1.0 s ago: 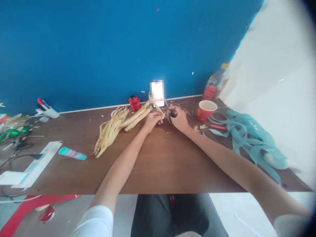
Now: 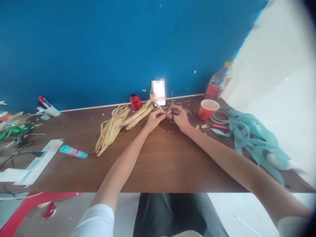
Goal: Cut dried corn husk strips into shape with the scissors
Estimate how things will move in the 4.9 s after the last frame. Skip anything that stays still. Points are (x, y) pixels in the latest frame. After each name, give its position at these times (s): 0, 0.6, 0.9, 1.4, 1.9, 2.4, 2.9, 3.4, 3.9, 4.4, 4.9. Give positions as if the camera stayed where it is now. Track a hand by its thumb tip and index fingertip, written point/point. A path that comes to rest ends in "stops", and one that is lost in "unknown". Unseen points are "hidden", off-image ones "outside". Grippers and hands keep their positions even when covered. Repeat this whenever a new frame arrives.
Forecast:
black-handled scissors: (172, 113) (170, 112) (170, 112) (170, 112) (170, 111) (170, 111) (165, 114) stops
small dried corn husk strip: (164, 113) (165, 115) (165, 115) (165, 114) (166, 114) (165, 115) (157, 110) stops
left hand: (166, 115)/(166, 114) (167, 118)/(166, 115) (168, 117)/(166, 115) (166, 117)/(164, 115) (166, 116)/(166, 115) (168, 116)/(167, 116) (159, 109)/(157, 112) stops
right hand: (167, 114)/(170, 108) (168, 117)/(169, 109) (169, 117)/(169, 109) (169, 117)/(169, 109) (169, 116)/(170, 109) (169, 117)/(169, 109) (167, 119)/(165, 115) (167, 121)/(165, 117) (168, 121)/(165, 119) stops

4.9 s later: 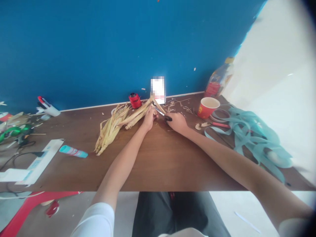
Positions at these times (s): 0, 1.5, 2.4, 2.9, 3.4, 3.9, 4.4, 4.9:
right hand: (168, 119)/(165, 119) (170, 118)/(167, 118) (161, 120)/(161, 115) (163, 116)/(163, 112) (164, 118)/(162, 114) (163, 119)/(161, 114) (166, 117)/(165, 114) (166, 119)/(165, 116)

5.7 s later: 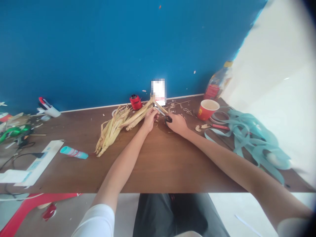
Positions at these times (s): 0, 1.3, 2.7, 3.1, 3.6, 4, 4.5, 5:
small dried corn husk strip: (156, 110) (156, 110) (158, 110) (161, 113) (162, 113) (158, 110) stops
left hand: (159, 110)/(157, 111) (158, 108)/(157, 112) (162, 110)/(158, 112) (164, 115)/(164, 114) (167, 114)/(166, 114) (160, 109)/(160, 113) (158, 108)/(158, 111) (159, 109)/(158, 111)

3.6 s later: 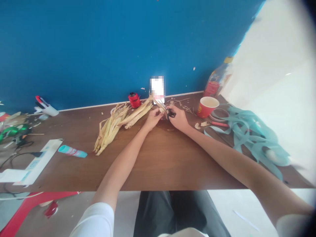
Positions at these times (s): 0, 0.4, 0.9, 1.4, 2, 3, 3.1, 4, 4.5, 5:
small dried corn husk strip: (161, 111) (156, 108) (154, 107) (154, 107) (154, 108) (153, 107) (153, 107) (151, 106) (154, 107) (155, 107)
left hand: (166, 112)/(165, 112) (159, 107)/(159, 111) (157, 106)/(157, 109) (158, 106)/(157, 109) (158, 106)/(156, 109) (158, 107)/(156, 109) (158, 107)/(156, 109) (153, 105)/(154, 111) (158, 108)/(157, 111) (158, 108)/(158, 111)
right hand: (167, 116)/(165, 109) (167, 116)/(165, 114) (168, 118)/(165, 114) stops

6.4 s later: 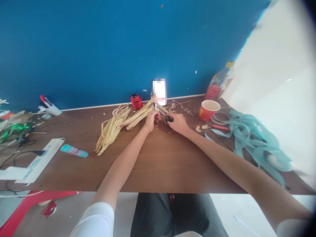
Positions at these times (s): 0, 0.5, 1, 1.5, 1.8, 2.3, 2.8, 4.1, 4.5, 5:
black-handled scissors: (165, 115) (165, 115) (165, 116) (167, 113) (169, 114) (172, 111) (172, 112) (165, 116) stops
small dried corn husk strip: (157, 111) (157, 111) (156, 112) (157, 110) (161, 111) (167, 115) (168, 115) (156, 109) stops
left hand: (158, 111)/(158, 115) (159, 111)/(159, 115) (156, 110)/(153, 118) (159, 110)/(156, 118) (163, 112)/(161, 115) (167, 116)/(165, 114) (169, 119)/(168, 114) (160, 110)/(157, 108) stops
right hand: (167, 121)/(165, 116) (167, 121)/(164, 119) (168, 121)/(164, 119) (169, 118)/(166, 114) (167, 117)/(167, 113) (170, 115)/(171, 106) (169, 115)/(171, 107) (168, 121)/(167, 120) stops

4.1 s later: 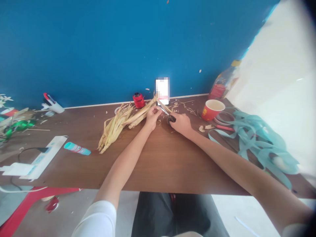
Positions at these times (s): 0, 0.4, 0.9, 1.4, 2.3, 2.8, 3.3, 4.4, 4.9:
black-handled scissors: (168, 115) (168, 115) (168, 115) (169, 116) (169, 116) (169, 116) (173, 112) stops
left hand: (163, 109)/(159, 108) (162, 109)/(159, 108) (163, 109)/(159, 108) (163, 110)/(160, 109) (164, 111)/(162, 111) (164, 111)/(161, 109) (165, 110)/(163, 111) (158, 111)/(163, 115) unknown
right hand: (171, 120)/(170, 119) (171, 120)/(170, 119) (171, 120)/(170, 119) (171, 120)/(170, 120) (171, 120)/(170, 121) (172, 120)/(170, 121) (175, 116)/(173, 111) (172, 115)/(172, 109) (170, 115)/(170, 110)

